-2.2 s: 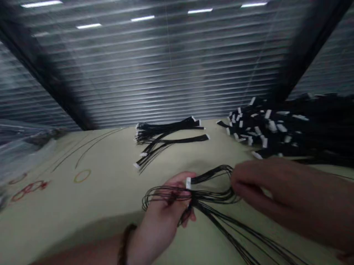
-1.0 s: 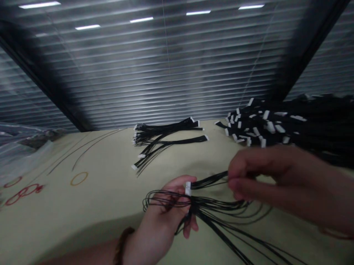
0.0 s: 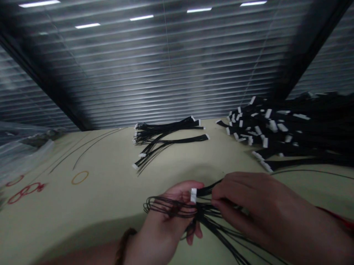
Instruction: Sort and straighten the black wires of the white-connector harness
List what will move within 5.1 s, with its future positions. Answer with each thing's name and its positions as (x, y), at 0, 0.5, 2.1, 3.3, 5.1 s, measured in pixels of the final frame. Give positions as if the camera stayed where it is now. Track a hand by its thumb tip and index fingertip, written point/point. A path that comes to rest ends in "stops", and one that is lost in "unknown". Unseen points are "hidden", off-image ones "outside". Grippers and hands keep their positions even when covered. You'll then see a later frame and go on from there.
black wire harness with white connectors: (198, 208) (196, 205) (196, 201) (201, 212) (195, 199)
left hand: (203, 205)/(200, 188) (199, 203)/(196, 185) (198, 202)/(196, 182) (200, 202)/(207, 194) (196, 195)/(196, 179)
right hand: (220, 201)/(218, 210) (213, 215)/(215, 223) (263, 155)/(260, 168) (216, 205)/(214, 217) (329, 83)/(271, 139)

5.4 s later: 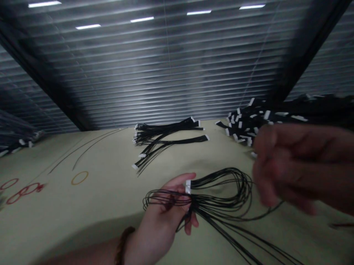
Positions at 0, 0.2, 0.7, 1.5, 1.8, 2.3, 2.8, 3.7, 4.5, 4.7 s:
black wire harness with white connectors: (195, 199) (195, 201) (194, 201) (195, 201) (196, 203) (196, 201) (197, 203) (196, 206) (190, 191) (191, 196)
left hand: (196, 199)/(193, 177) (196, 203)/(194, 180) (195, 203)/(193, 181) (200, 201)/(195, 183) (199, 201)/(197, 184) (197, 200)/(195, 183) (197, 202)/(194, 182) (195, 202)/(198, 186) (188, 188)/(184, 172) (191, 194)/(187, 175)
right hand: (250, 156)/(243, 172) (222, 197)/(223, 210) (227, 199)/(231, 211) (212, 205)/(210, 210) (211, 214)/(205, 224) unknown

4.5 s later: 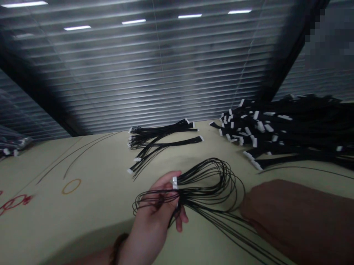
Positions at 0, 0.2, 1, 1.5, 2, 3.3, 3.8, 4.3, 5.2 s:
black wire harness with white connectors: (185, 194) (185, 200) (187, 203) (188, 207) (189, 214) (190, 206) (189, 206) (187, 206) (192, 214)
left hand: (182, 193)/(179, 176) (186, 199)/(182, 179) (188, 199)/(185, 181) (189, 207)/(187, 185) (189, 216)/(189, 192) (192, 205)/(187, 187) (189, 204)/(187, 185) (187, 205)/(186, 184) (190, 210)/(195, 193)
right hand: (262, 212)/(263, 229) (222, 212)/(219, 226) (261, 160)/(253, 185) (244, 190)/(247, 199) (219, 213)/(211, 219) (220, 223)/(214, 235) (258, 173)/(269, 203) unknown

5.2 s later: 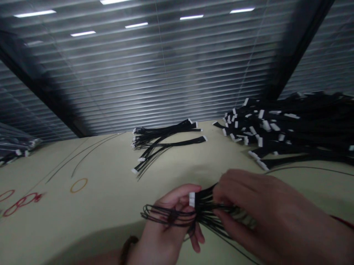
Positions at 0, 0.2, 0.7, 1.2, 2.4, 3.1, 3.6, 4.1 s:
black wire harness with white connectors: (197, 211) (195, 205) (200, 212) (194, 203) (194, 203) (194, 202) (194, 202) (196, 213)
left hand: (196, 207)/(200, 191) (196, 207)/(196, 187) (206, 214)/(205, 197) (195, 200)/(192, 184) (197, 203)/(192, 184) (196, 200)/(192, 183) (195, 202)/(193, 183) (197, 216)/(194, 191)
right hand: (226, 203)/(220, 204) (234, 174)/(222, 154) (204, 177)/(211, 174) (219, 216)/(228, 235) (302, 133)/(283, 150) (270, 188)/(285, 223) (319, 106)/(266, 145) (226, 219)/(213, 215)

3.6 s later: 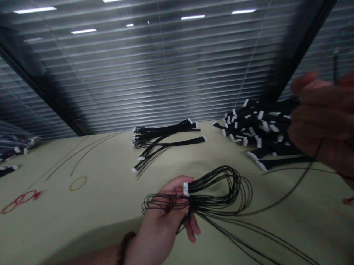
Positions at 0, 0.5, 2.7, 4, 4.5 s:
black wire harness with white connectors: (193, 201) (195, 211) (193, 204) (200, 215) (204, 222)
left hand: (194, 201)/(192, 183) (195, 214)/(193, 190) (193, 204)/(190, 186) (201, 213)/(200, 196) (205, 227)/(206, 205)
right hand: (315, 109)/(264, 146) (224, 217)/(211, 214) unknown

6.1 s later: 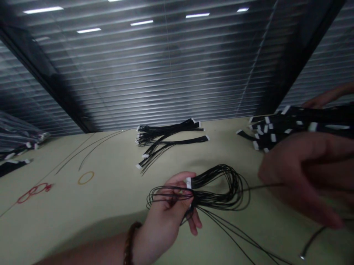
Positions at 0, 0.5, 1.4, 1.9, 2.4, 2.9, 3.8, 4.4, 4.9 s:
black wire harness with white connectors: (196, 196) (198, 199) (200, 208) (201, 209) (202, 212) (193, 192) (197, 197) (198, 197) (198, 200)
left hand: (197, 193)/(192, 178) (197, 200)/(194, 180) (201, 212)/(198, 189) (204, 212)/(200, 189) (207, 216)/(207, 194) (194, 189)/(188, 174) (200, 195)/(194, 179) (199, 195)/(193, 179) (199, 200)/(196, 182)
right hand: (274, 168)/(271, 198) (309, 126)/(274, 167) (237, 222)/(221, 222) (241, 226)/(227, 228) (225, 223)/(209, 219) (242, 174)/(244, 174) (212, 205)/(209, 222) (321, 109)/(297, 160) (260, 177)/(257, 192)

